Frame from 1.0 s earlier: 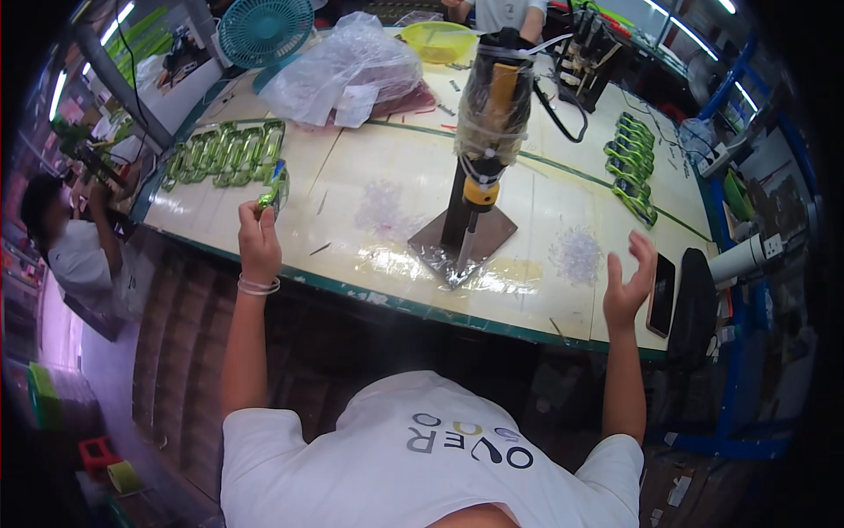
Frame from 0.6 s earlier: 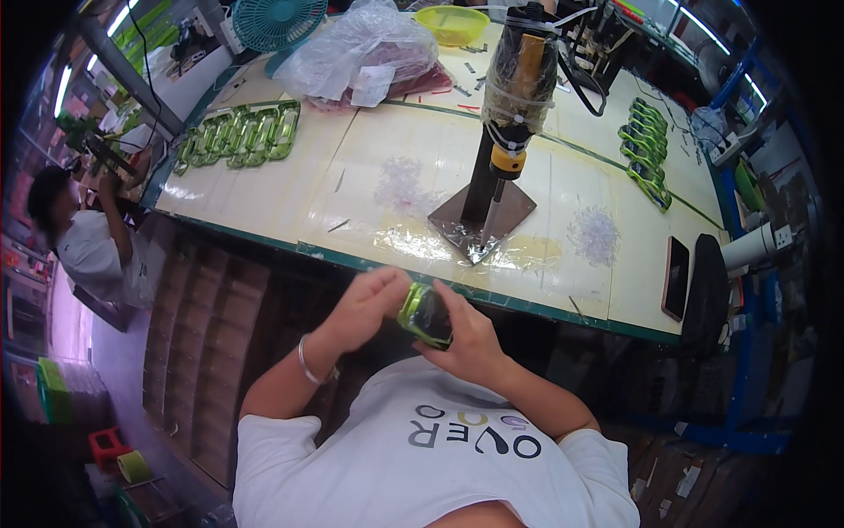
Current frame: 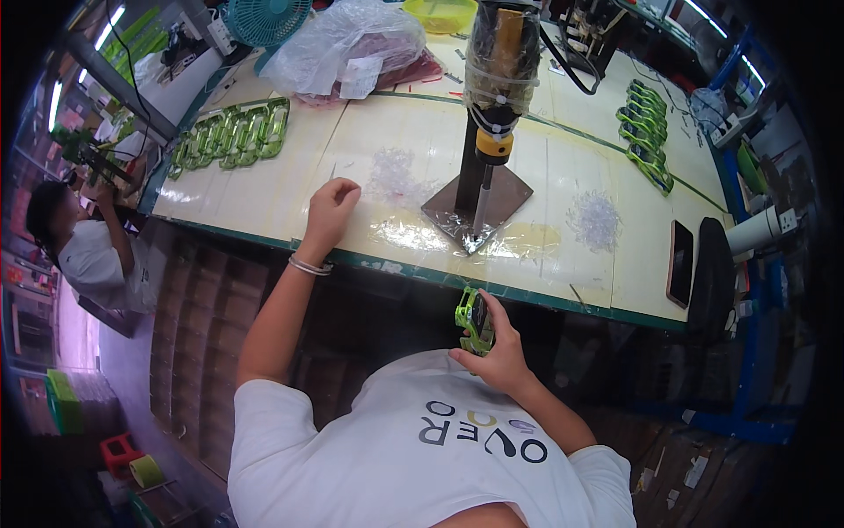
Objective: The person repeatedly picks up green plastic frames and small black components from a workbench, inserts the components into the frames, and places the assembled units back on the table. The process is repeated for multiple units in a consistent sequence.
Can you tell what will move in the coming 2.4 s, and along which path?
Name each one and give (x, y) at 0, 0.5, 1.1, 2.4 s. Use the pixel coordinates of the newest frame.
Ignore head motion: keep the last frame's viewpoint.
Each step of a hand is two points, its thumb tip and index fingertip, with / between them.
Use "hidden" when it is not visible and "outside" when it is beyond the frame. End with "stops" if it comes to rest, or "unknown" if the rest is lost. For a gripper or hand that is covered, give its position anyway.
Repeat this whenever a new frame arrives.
left hand: (357, 194)/(358, 190) (425, 311)/(433, 287) (450, 333)/(465, 311) (445, 314)/(447, 295)
right hand: (454, 354)/(480, 292) (464, 351)/(488, 282) (479, 341)/(496, 284) (471, 344)/(493, 289)

